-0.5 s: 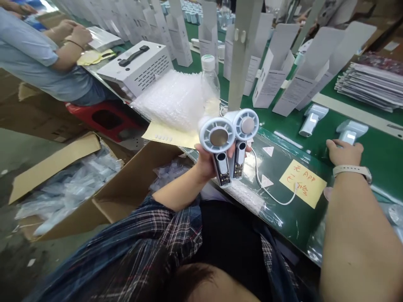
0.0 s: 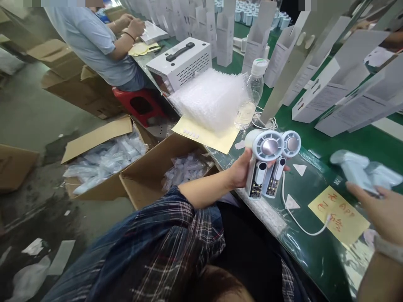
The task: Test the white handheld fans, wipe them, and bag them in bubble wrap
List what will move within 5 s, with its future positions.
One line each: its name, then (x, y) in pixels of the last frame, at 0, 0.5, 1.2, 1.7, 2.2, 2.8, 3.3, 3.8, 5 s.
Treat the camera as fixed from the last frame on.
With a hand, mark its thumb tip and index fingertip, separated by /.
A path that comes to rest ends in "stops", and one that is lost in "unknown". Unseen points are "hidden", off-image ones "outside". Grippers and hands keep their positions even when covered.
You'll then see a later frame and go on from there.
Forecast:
pale blue-white handheld fan: (262, 158) (319, 207) (326, 197) (323, 198) (310, 194) (310, 189) (314, 202) (359, 233) (350, 219)
pale blue-white handheld fan: (283, 158) (384, 243) (373, 248) (363, 243) (355, 244) (354, 237) (351, 235) (397, 272) (393, 254)
pale blue-white handheld fan: (354, 169) hidden hidden hidden hidden hidden (312, 181) stops
pale blue-white handheld fan: (383, 177) hidden hidden hidden hidden hidden (365, 208) stops
left hand: (248, 141)/(271, 166) (331, 210)/(315, 194) (322, 245)/(310, 203) (319, 239)/(307, 204) (313, 221)/(300, 196) (311, 215)/(300, 193) (314, 200)/(295, 191) (355, 251)/(325, 212) (343, 246)/(331, 208)
right hand: (340, 179)/(359, 192) (317, 249)/(327, 231) (338, 256)/(336, 237) (330, 253)/(328, 232) (329, 248)/(325, 226) (335, 248)/(323, 230) (372, 250)/(326, 220) (388, 277)/(358, 245) (376, 249)/(380, 234)

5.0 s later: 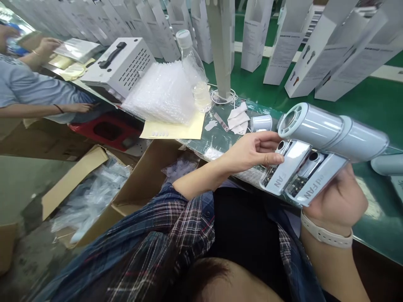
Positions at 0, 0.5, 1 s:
pale blue-white handheld fan: (299, 143) (293, 159) (280, 178)
pale blue-white handheld fan: (340, 157) (349, 182) hidden
left hand: (293, 164)/(290, 143) (286, 166)/(295, 148) (281, 168)/(295, 162)
right hand: (330, 159)/(328, 146) (293, 176)/(314, 160) unknown

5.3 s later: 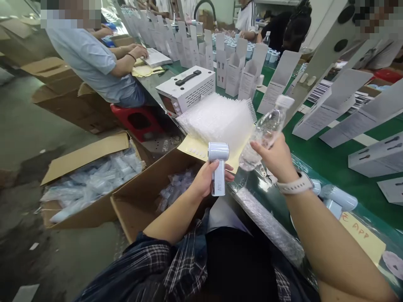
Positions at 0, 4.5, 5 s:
pale blue-white handheld fan: (219, 164) (265, 210) (275, 208)
clear plastic bottle with white cap: (266, 134) (251, 119) (251, 119)
left hand: (222, 159)/(228, 166) (269, 203)/(271, 200) (301, 246)/(284, 183)

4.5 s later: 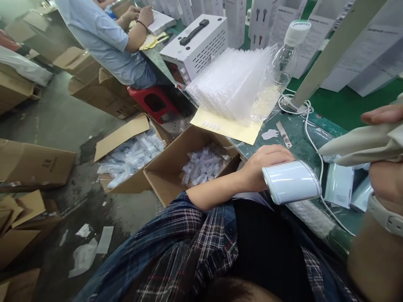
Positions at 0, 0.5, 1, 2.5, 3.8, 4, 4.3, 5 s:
pale blue-white handheld fan: (290, 181) (305, 178) hidden hidden hidden hidden hidden hidden
pale blue-white handheld fan: (340, 180) (340, 180) (341, 168) (365, 159) (368, 161) outside (387, 181) (377, 180)
pale blue-white handheld fan: (364, 193) (364, 193) (364, 193) outside (399, 155) outside outside outside
white charging cable: (322, 193) (322, 193) (322, 193) (348, 229) (354, 131) stops
left hand: (296, 173)/(297, 171) (337, 216)/(320, 151) (344, 186)/(332, 138) (341, 145)/(343, 166) (360, 176)/(351, 176) (378, 214)/(350, 190) (382, 219)/(353, 182) (369, 221)/(347, 185)

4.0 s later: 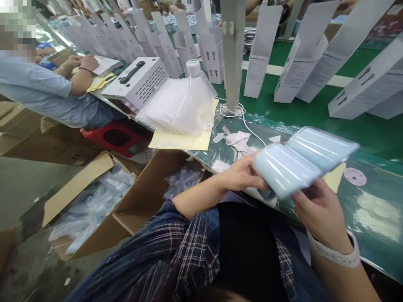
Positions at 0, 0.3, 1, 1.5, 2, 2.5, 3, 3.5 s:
pale blue-white handheld fan: (282, 170) (267, 149) (268, 150) (261, 147) (269, 149) (265, 151) (274, 158) (274, 158)
pale blue-white handheld fan: (321, 151) (329, 163) (313, 163) (310, 168) (313, 163) (307, 167) (306, 172) (312, 170)
left hand: (268, 172)/(269, 163) (274, 175)/(269, 157) (275, 180)/(268, 160) (270, 166)/(262, 155) (276, 171)/(268, 156) (276, 169)/(264, 156) (268, 163)/(261, 158) (282, 180)/(280, 166)
right hand: (284, 183)/(291, 170) (306, 181)/(303, 169) (296, 182)/(295, 172) (297, 178)/(292, 170) (302, 174)/(293, 167) (296, 177)/(291, 169) (312, 172)/(289, 168) (312, 174)/(296, 169)

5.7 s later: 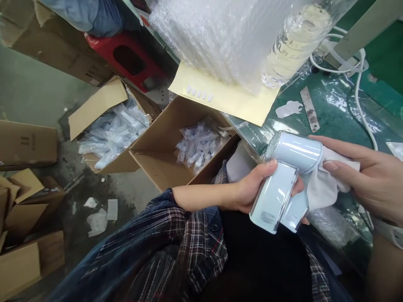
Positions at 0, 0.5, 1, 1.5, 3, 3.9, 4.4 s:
pale blue-white handheld fan: (285, 172) (289, 175) (331, 207) (366, 177) (355, 156) stops
pale blue-white handheld fan: (296, 210) (305, 205) (399, 209) outside hidden (328, 210) (329, 209)
white wiping cloth: (327, 178) (326, 165) (359, 124) stops
left hand: (272, 159)/(291, 194) (275, 164)/(292, 195) (337, 234)/(313, 229) outside/(346, 190) (206, 97)/(209, 100) (247, 55)/(244, 25) outside
right hand: (312, 154)/(304, 140) (317, 139)/(312, 142) (351, 222)/(338, 185) outside unknown

